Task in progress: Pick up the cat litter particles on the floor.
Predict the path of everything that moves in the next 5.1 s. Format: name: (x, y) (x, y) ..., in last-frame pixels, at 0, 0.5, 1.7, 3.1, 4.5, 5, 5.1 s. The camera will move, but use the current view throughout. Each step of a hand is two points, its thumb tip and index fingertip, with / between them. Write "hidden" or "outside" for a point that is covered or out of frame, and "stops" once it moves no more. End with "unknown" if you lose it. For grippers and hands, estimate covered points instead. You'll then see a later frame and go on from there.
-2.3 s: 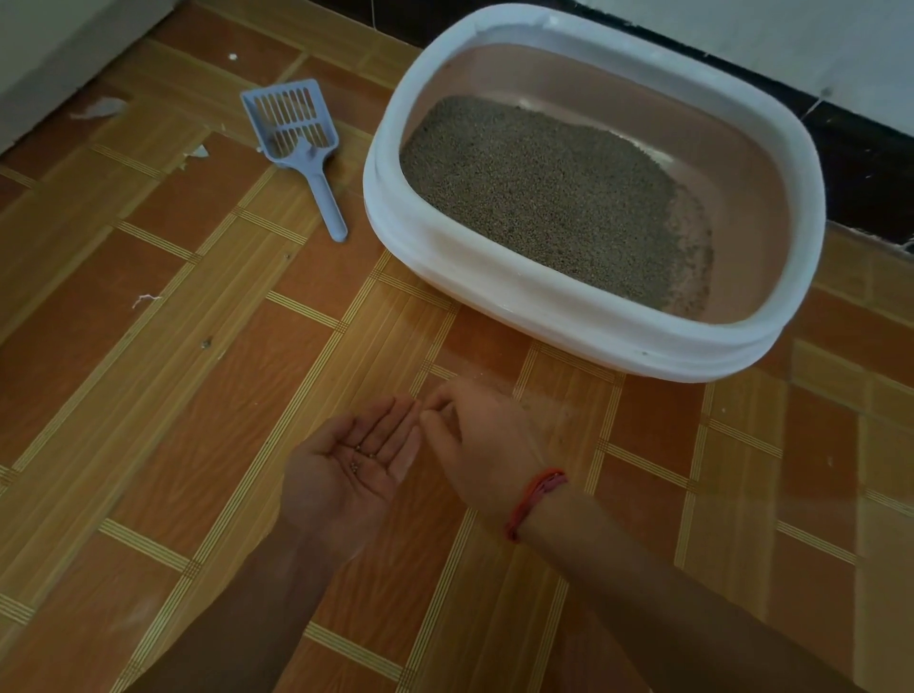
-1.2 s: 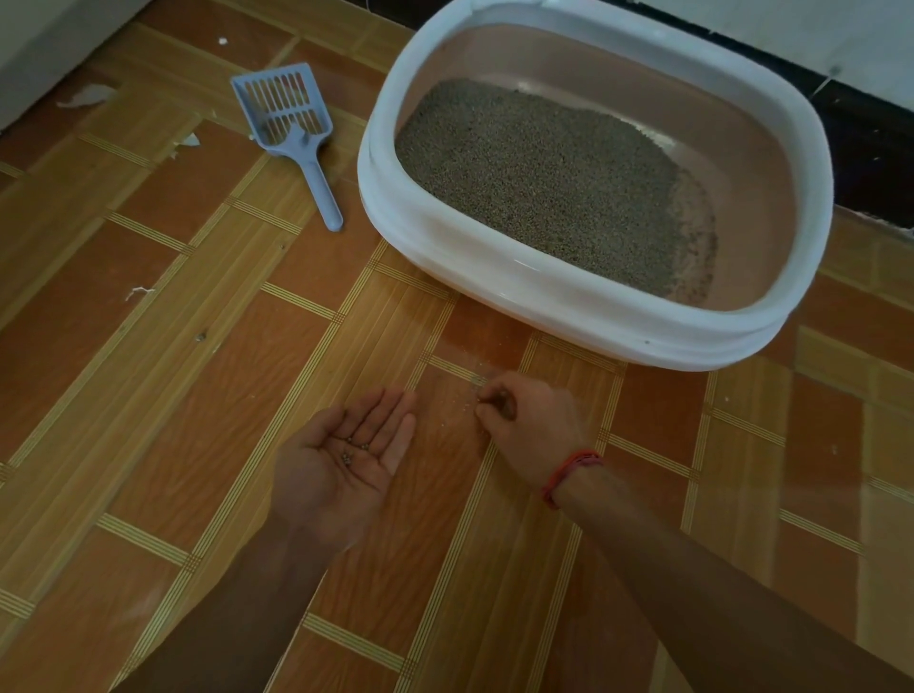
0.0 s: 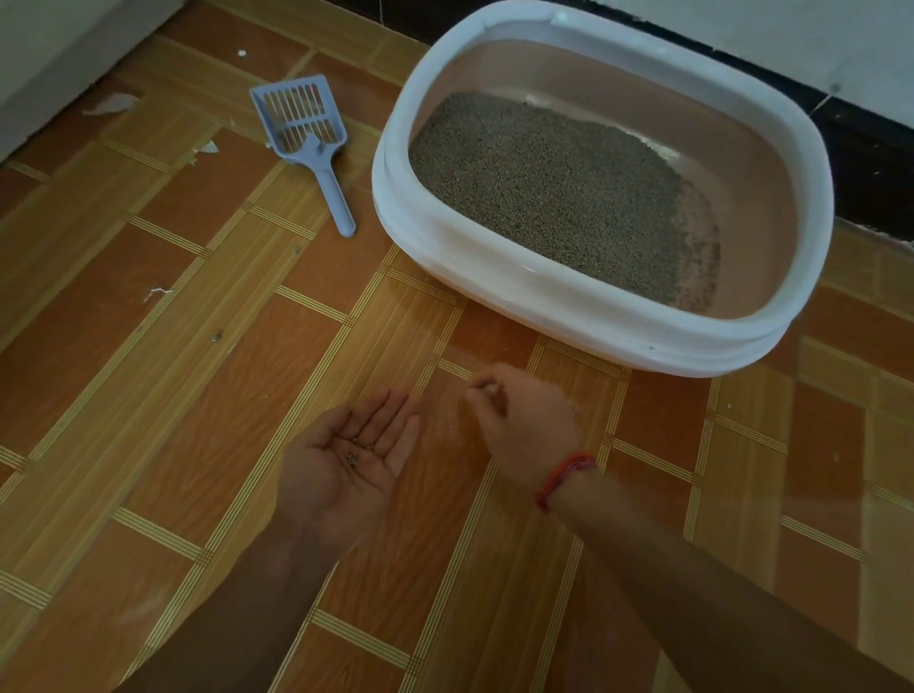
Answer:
left hand: (365, 402)/(404, 392) (367, 402)/(406, 393) (364, 407)/(408, 396) (375, 407)/(423, 401) (370, 410)/(414, 404) stops
right hand: (472, 384)/(464, 388) (480, 384)/(477, 386) (378, 435)/(375, 434) (358, 431)/(364, 440) (414, 425)/(412, 429) (445, 402)/(437, 408) (490, 393)/(482, 397)

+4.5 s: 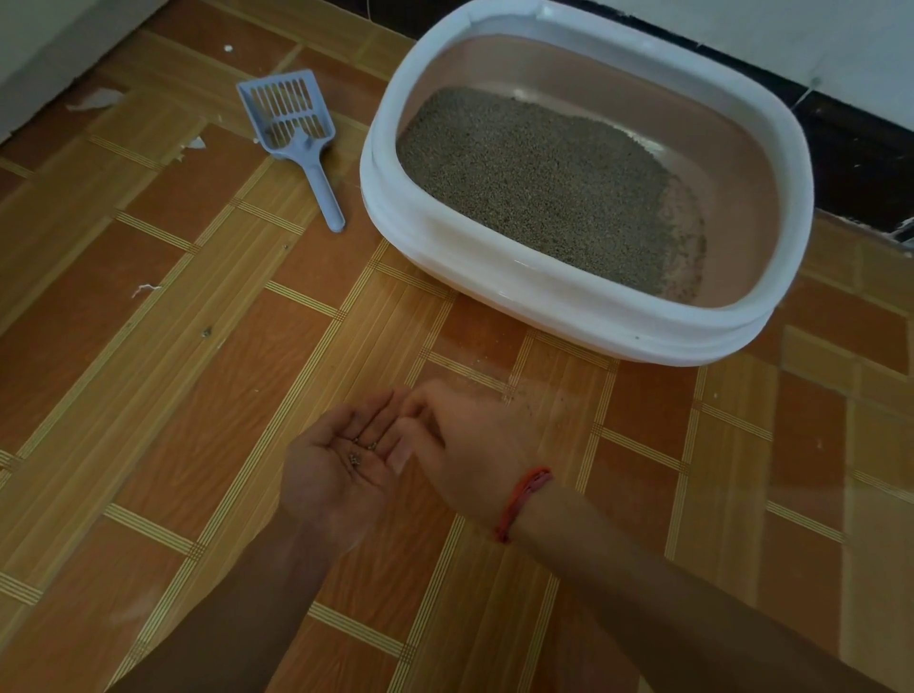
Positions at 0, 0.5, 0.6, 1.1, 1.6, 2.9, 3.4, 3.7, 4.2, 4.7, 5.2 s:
bunch of grey cat litter particles: (354, 460) (343, 461) (345, 460) (343, 458) (350, 457) (336, 452) (345, 453) (339, 454) (341, 450) (338, 452) (346, 459)
left hand: (360, 402)/(404, 396) (352, 402)/(396, 393) (356, 402)/(399, 393) (353, 402)/(396, 393) (356, 405)/(402, 392) (346, 397)/(386, 388) (357, 398)/(401, 385) (348, 395)/(389, 386) (350, 396)/(391, 386) (348, 396)/(388, 385) (356, 400)/(401, 393)
right hand: (404, 416)/(402, 420) (435, 393)/(427, 399) (479, 385)/(472, 388) (489, 390)/(484, 395) (373, 426)/(369, 430) (483, 352)/(476, 360) (350, 430)/(351, 436) (447, 359)/(442, 365) (468, 350)/(470, 358) (473, 353)/(476, 364) (357, 441)/(354, 443)

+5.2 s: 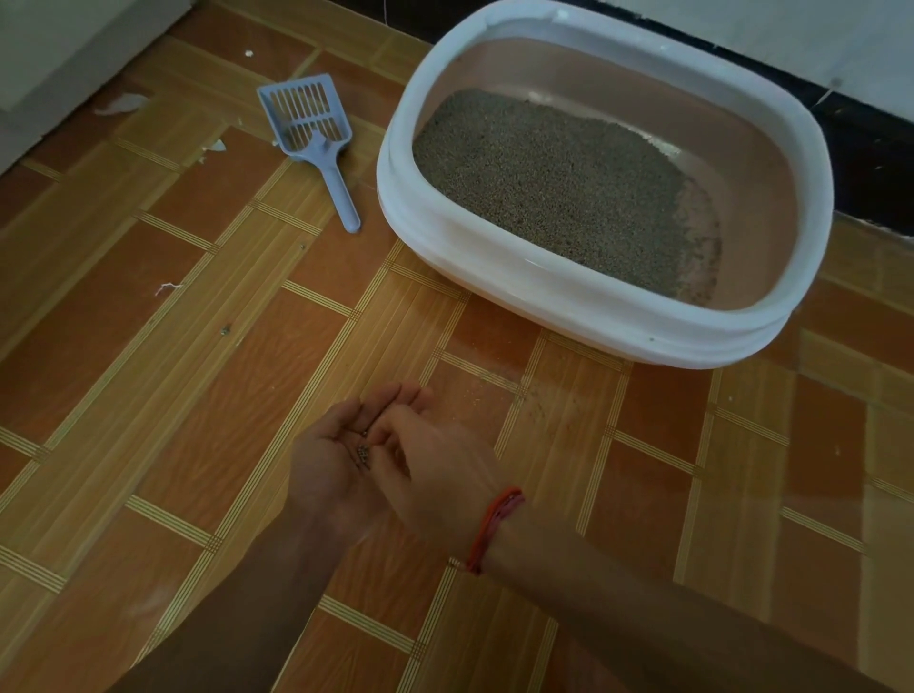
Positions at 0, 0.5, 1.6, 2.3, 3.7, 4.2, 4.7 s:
right hand: (373, 438)/(369, 440) (488, 364)/(480, 365) (416, 424)/(418, 435) (478, 383)/(471, 386) unknown

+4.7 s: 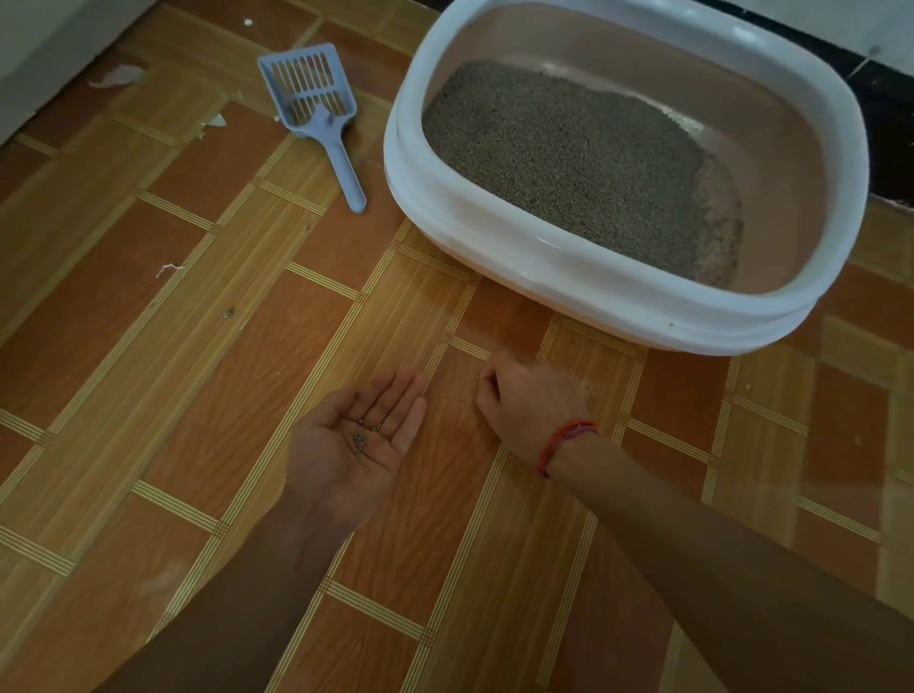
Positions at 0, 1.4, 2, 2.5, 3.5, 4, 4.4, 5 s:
bunch of grey cat litter particles: (358, 442) (351, 446) (352, 443) (358, 450) (317, 447) (344, 444) stops
left hand: (367, 386)/(407, 375) (363, 387)/(404, 379) (362, 388)/(405, 377) (364, 396)/(414, 386) (327, 392)/(367, 379) (351, 390)/(399, 380) (358, 386)/(402, 377) (356, 384)/(396, 376)
right hand: (487, 368)/(488, 379) (468, 393)/(461, 393) (457, 390)/(459, 399) (357, 416)/(361, 419) (429, 372)/(430, 380) (387, 432)/(392, 445) (418, 456)/(431, 459) (461, 349)/(454, 351)

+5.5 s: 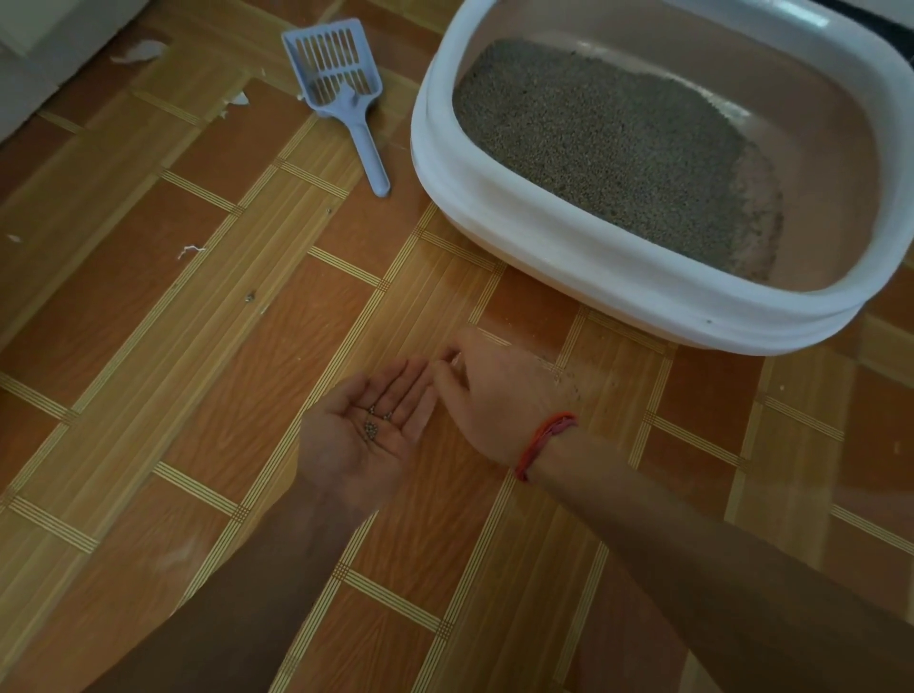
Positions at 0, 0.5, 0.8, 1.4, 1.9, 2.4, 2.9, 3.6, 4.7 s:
bunch of grey cat litter particles: (370, 429) (383, 432) (390, 431) (397, 429) (404, 435) (446, 452) (455, 453) (444, 449) (407, 437)
left hand: (378, 372)/(420, 365) (394, 377)/(442, 366) (398, 376)/(456, 370) (407, 371)/(452, 365) (413, 378)/(463, 374) (465, 398)/(514, 393) (471, 393)/(524, 397) (457, 392)/(510, 397) (419, 384)/(463, 379)
right hand: (441, 371)/(444, 380) (399, 392)/(405, 406) (399, 398)/(411, 388) (581, 378)/(578, 384) (577, 378)/(576, 390) (474, 479)/(464, 472) (635, 409)/(625, 411) (606, 400)/(599, 409) (536, 346)/(529, 348)

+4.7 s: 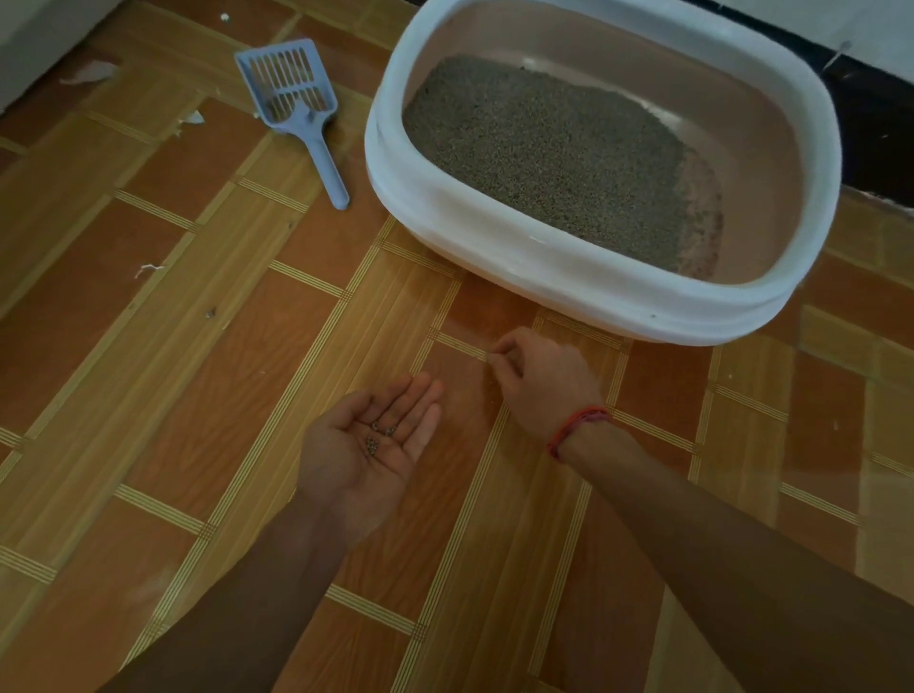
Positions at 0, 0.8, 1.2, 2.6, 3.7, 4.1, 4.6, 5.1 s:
right hand: (496, 347)/(491, 350) (491, 334)/(495, 346) (399, 407)/(402, 413) (494, 342)/(494, 351) (482, 347)/(480, 346) (478, 345)/(476, 353) (429, 365)/(428, 376) (411, 390)/(408, 394)

